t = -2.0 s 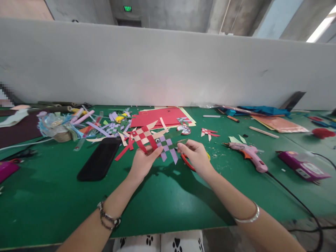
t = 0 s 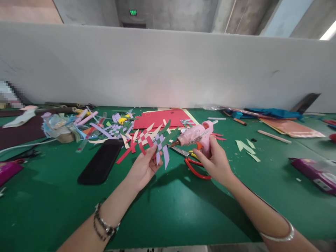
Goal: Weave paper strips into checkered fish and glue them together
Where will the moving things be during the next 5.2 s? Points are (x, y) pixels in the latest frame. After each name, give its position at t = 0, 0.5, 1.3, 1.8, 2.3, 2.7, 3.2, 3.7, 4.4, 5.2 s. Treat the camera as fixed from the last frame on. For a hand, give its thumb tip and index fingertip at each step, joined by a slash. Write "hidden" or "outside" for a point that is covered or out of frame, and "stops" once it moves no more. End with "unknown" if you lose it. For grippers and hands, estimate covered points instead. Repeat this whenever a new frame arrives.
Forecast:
pink hot glue gun: (197, 134) (197, 135) (197, 134) (197, 134) (198, 134) (201, 133) (212, 143) (212, 148) stops
right hand: (194, 149)/(203, 149) (195, 149)/(203, 151) (195, 149)/(204, 151) (196, 149)/(204, 151) (197, 147)/(204, 150) (199, 146)/(209, 151) (202, 149)/(220, 147) (204, 149)/(211, 152) (205, 149)/(211, 146) (206, 148)/(213, 147)

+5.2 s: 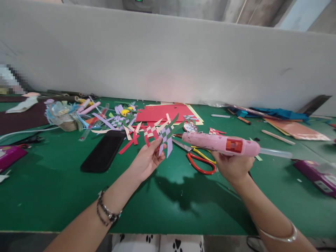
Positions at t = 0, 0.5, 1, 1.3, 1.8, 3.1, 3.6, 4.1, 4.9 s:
pink hot glue gun: (220, 144) (224, 143) (227, 142) (227, 142) (227, 142) (220, 144) (221, 145) (221, 146) (220, 144)
right hand: (211, 143)/(218, 142) (216, 142)/(219, 143) (218, 141)/(221, 143) (218, 141)/(220, 143) (217, 140)/(221, 141) (213, 143)/(217, 142) stops

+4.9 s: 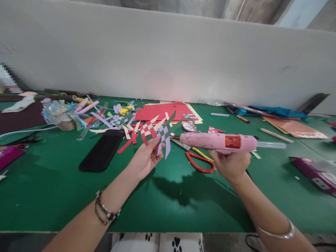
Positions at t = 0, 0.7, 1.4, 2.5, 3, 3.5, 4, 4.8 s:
pink hot glue gun: (218, 142) (223, 140) (226, 138) (227, 139) (222, 140) (218, 142) stops
right hand: (211, 144)/(216, 142) (214, 142)/(220, 146) (217, 140)/(223, 145) (217, 140)/(224, 145) (214, 143)/(221, 144) (210, 144)/(216, 141) (211, 145)/(217, 138) (208, 144)/(217, 142)

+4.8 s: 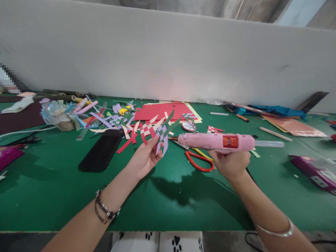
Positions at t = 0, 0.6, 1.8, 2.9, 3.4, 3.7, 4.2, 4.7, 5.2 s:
pink hot glue gun: (216, 141) (216, 140) hidden (261, 150) stops
single red-and-cream woven paper fish: (212, 130) (212, 130) (212, 130) (204, 123) (198, 116) (184, 140) (189, 131) (197, 128) (193, 135)
right hand: (208, 143)/(216, 141) (210, 141)/(218, 148) unknown

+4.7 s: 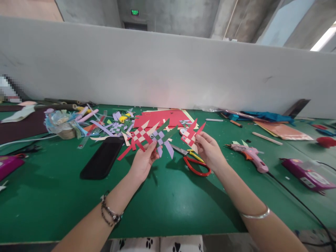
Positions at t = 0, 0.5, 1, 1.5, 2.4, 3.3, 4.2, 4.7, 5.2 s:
joined pair of woven paper fish, red-cream and purple-green: (151, 137) (152, 138) (152, 138) (152, 138) (154, 139) (155, 147) (150, 168) stops
single red-and-cream woven paper fish: (190, 137) (186, 142) (183, 143) (182, 144) (182, 147) (181, 152) (173, 169) stops
left hand: (159, 140)/(156, 146) (160, 142)/(157, 148) (160, 143)/(157, 148) (160, 143)/(158, 149) (160, 144)/(160, 153) (164, 151)/(160, 158) (160, 193)/(162, 172) (168, 189)/(168, 167) (169, 189)/(168, 169)
right hand: (195, 135)/(196, 139) (191, 140)/(193, 146) (189, 142)/(191, 146) (187, 144)/(189, 146) (183, 145)/(190, 148) (180, 151)/(185, 150) (174, 168)/(178, 152) stops

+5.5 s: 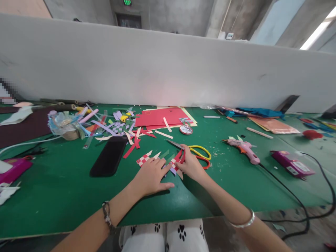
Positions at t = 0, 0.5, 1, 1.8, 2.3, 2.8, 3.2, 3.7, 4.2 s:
left hand: (174, 185)/(171, 166) (173, 177)/(171, 159) (120, 149)/(112, 144) (148, 151)/(145, 144) (168, 154)/(158, 160) (166, 157)/(164, 160) (165, 166)/(166, 164) (166, 171)/(169, 165) (169, 173)/(169, 166)
right hand: (177, 164)/(179, 146) (178, 164)/(179, 146) (178, 164)/(180, 146) (182, 155)/(183, 139) (181, 149)/(176, 149) (179, 157)/(177, 160) (179, 164)/(176, 168) (179, 167)/(173, 167) (176, 167)/(170, 168)

